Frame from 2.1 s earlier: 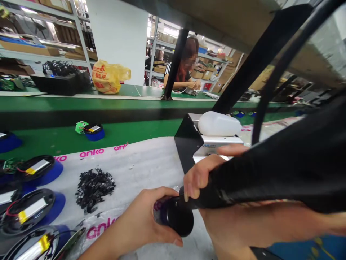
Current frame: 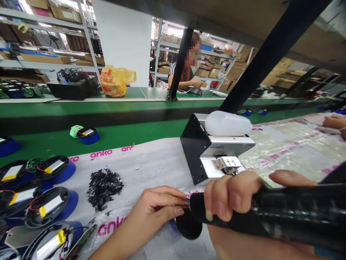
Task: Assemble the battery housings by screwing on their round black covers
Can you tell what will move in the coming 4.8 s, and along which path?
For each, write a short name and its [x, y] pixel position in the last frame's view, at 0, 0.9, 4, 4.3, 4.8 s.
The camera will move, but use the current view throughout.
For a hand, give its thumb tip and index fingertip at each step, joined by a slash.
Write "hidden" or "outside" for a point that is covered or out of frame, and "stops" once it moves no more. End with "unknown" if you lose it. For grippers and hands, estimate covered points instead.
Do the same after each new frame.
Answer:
black electric screwdriver: hidden [284, 147] hidden [174, 179] [174, 179]
white glue bottle: [228, 124] [228, 124] [228, 124] [228, 124] [244, 116]
blue housing with black cover: [187, 222] [182, 219] outside stops
left hand: [189, 208]/[196, 206] [201, 257]/[193, 207] unknown

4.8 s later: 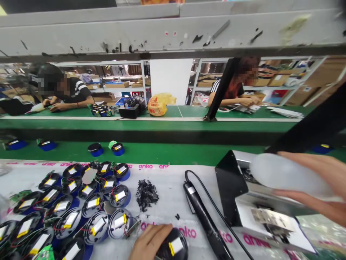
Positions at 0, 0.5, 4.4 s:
white glue bottle: [289, 177] [243, 246] outside
round blue battery housing: [117, 149] [117, 149] outside
left hand: outside/[171, 226] outside/[172, 227] outside/[170, 242]
right hand: [273, 175]/[261, 156] [247, 255]/[233, 208] outside/[250, 228]

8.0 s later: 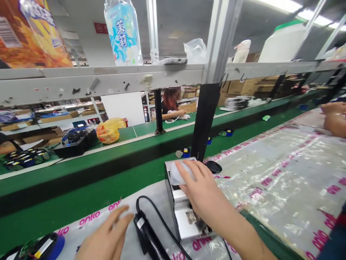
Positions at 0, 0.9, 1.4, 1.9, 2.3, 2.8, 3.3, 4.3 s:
white glue bottle: [181, 173] [183, 176] [189, 177] outside outside [208, 254] [188, 175] [190, 175]
round blue battery housing: [185, 153] [175, 149] outside outside outside outside outside hidden
left hand: [122, 230]/[136, 215] [177, 153]/[176, 149] outside outside outside outside outside outside
right hand: [184, 180]/[176, 165] [177, 183]/[179, 165] [188, 188]/[182, 165] outside/[193, 242] outside/[185, 254] outside/[199, 224] [184, 184]/[179, 158] unknown

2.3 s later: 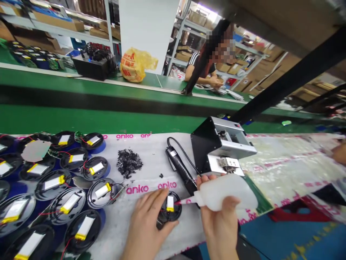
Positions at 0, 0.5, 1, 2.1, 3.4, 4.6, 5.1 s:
white glue bottle: [226, 194] [240, 182] [233, 131] [237, 132] stops
round blue battery housing: [170, 207] [170, 207] [191, 212] hidden [172, 204] [174, 207] [173, 212]
left hand: [167, 216]/[168, 190] [158, 225]/[161, 189] [155, 216]/[148, 205] [129, 184]/[127, 181] [154, 214]/[148, 210] [162, 214]/[157, 194] [168, 227]/[169, 185]
right hand: [236, 195]/[218, 177] [269, 186]/[247, 164] [239, 135]/[236, 113] unknown

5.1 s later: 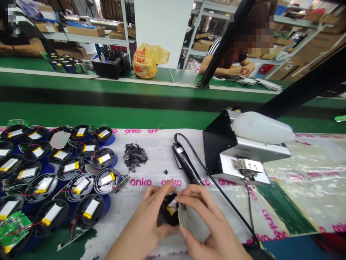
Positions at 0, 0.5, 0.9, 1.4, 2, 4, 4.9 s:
round black cover: hidden hidden hidden hidden hidden [232, 229] [192, 221]
left hand: [169, 223]/[173, 182] [171, 226]/[168, 189] [174, 201]/[171, 193] [164, 206]/[168, 189] [163, 200]/[166, 189] [178, 205]/[168, 194] [174, 205]/[169, 197]
right hand: [188, 221]/[177, 203] [182, 230]/[177, 206] [184, 228]/[178, 207] [176, 221]/[163, 210] [177, 218]/[166, 206] [216, 231]/[237, 232] [193, 232]/[190, 198]

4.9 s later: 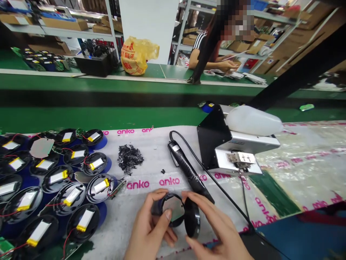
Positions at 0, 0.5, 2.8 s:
black electric screwdriver: [190, 172] [190, 172] [302, 202]
round blue battery housing: [171, 210] [167, 209] [188, 187]
round black cover: [192, 219] [173, 210] [191, 188]
left hand: [173, 206]/[167, 197] [159, 203]/[166, 191] [193, 183]/[192, 179]
right hand: [193, 229]/[189, 197] [176, 221]/[170, 194] [337, 206]/[272, 156]

